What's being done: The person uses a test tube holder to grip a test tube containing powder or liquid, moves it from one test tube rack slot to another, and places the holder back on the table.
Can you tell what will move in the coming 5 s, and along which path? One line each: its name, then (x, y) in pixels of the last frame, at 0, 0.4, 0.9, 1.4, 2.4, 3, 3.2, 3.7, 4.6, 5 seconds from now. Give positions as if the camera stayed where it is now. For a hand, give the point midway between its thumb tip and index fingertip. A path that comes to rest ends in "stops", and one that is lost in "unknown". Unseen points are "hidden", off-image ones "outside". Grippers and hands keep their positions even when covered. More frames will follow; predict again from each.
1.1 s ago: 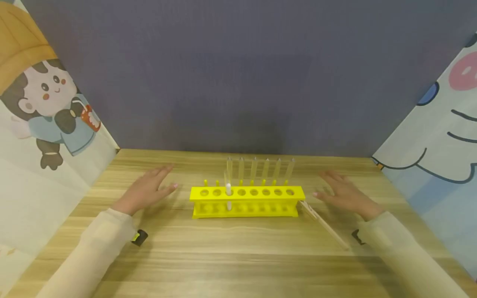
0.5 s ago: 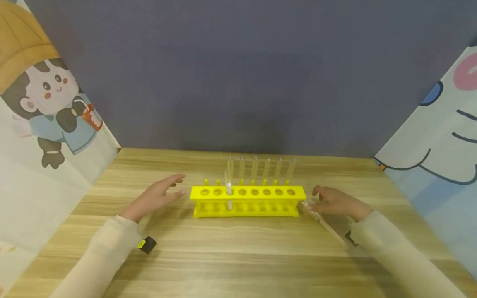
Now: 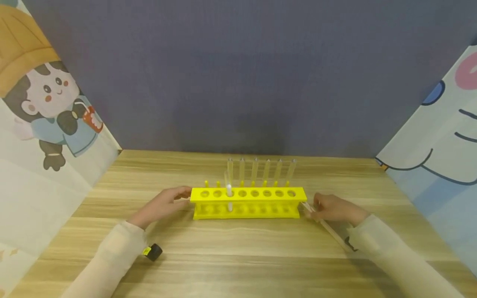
wooden test tube holder: (324, 223) (324, 224) (324, 224) (324, 224) (324, 205) (329, 192) (329, 191) (323, 193) (303, 189) (294, 186)
left hand: (193, 197) (200, 204) (198, 207) (201, 204) stops
right hand: (314, 214) (316, 219) (317, 221) (319, 222) (330, 209) (332, 197) (334, 196) (328, 197) (307, 194) (298, 193)

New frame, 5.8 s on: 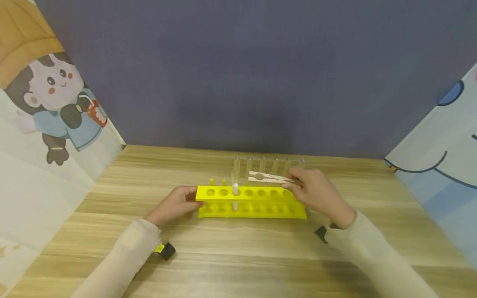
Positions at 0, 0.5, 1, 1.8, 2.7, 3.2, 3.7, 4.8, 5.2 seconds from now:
wooden test tube holder: (282, 180) (273, 174) (264, 171) (256, 171) (257, 178) (260, 180) (258, 187) stops
right hand: (290, 188) (282, 183) (270, 179) (263, 178) (264, 186) (267, 187) (263, 194) stops

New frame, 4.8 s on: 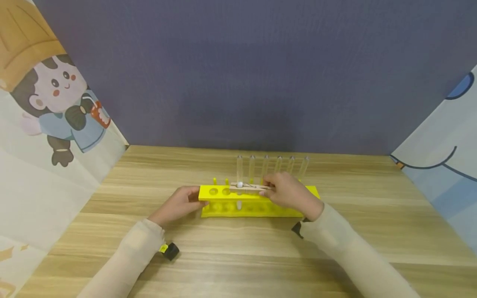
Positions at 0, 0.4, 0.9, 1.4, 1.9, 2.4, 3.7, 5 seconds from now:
wooden test tube holder: (260, 188) (260, 188) (260, 188) (264, 179) (266, 172) (268, 163) (259, 160) (254, 174)
test tube with white contents: (239, 188) (239, 188) (240, 187) (243, 179) (244, 173) (246, 163) (237, 161) (232, 173)
right hand: (266, 196) (266, 196) (266, 196) (269, 187) (271, 181) (273, 171) (264, 169) (258, 182)

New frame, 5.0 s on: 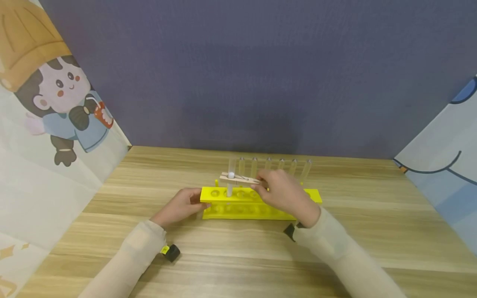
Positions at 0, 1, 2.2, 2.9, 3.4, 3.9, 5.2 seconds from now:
wooden test tube holder: (253, 181) (250, 188) (250, 192) (249, 192) (251, 188) (254, 182) (254, 174)
test tube with white contents: (231, 178) (230, 184) (230, 190) (228, 190) (232, 186) stops
right hand: (256, 190) (255, 196) (254, 200) (255, 201) (258, 195) (261, 189) (261, 182)

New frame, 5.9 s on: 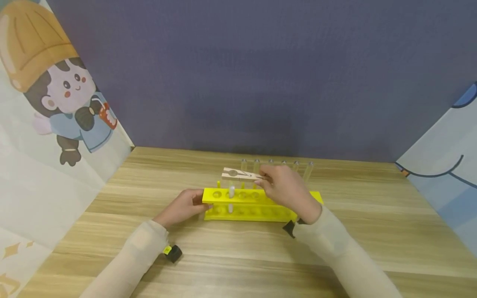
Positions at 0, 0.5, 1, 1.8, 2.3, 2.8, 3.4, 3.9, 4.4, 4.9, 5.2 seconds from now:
wooden test tube holder: (256, 176) (258, 174) (262, 177) (273, 183) (281, 183) (295, 186) (320, 182) (340, 183) (352, 177) (348, 175) (339, 183)
right hand: (263, 185) (265, 183) (268, 186) (278, 192) (286, 193) (299, 196) (323, 189) (343, 189) (358, 182) (352, 178) (343, 186)

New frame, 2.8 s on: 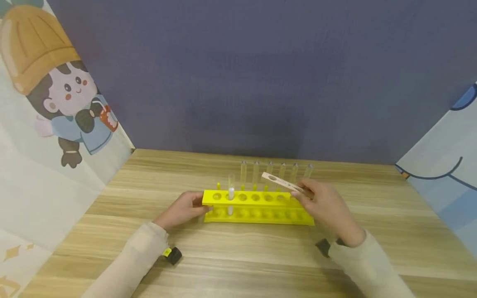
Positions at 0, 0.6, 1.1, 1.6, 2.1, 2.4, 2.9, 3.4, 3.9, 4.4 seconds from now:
wooden test tube holder: (294, 187) (319, 183) (338, 184) (351, 178) (347, 176) (338, 184) (335, 196) (331, 201) (331, 205) (330, 209)
right hand: (298, 197) (322, 190) (342, 190) (356, 184) (351, 179) (342, 188) (338, 202) (335, 205) (333, 207) (333, 213)

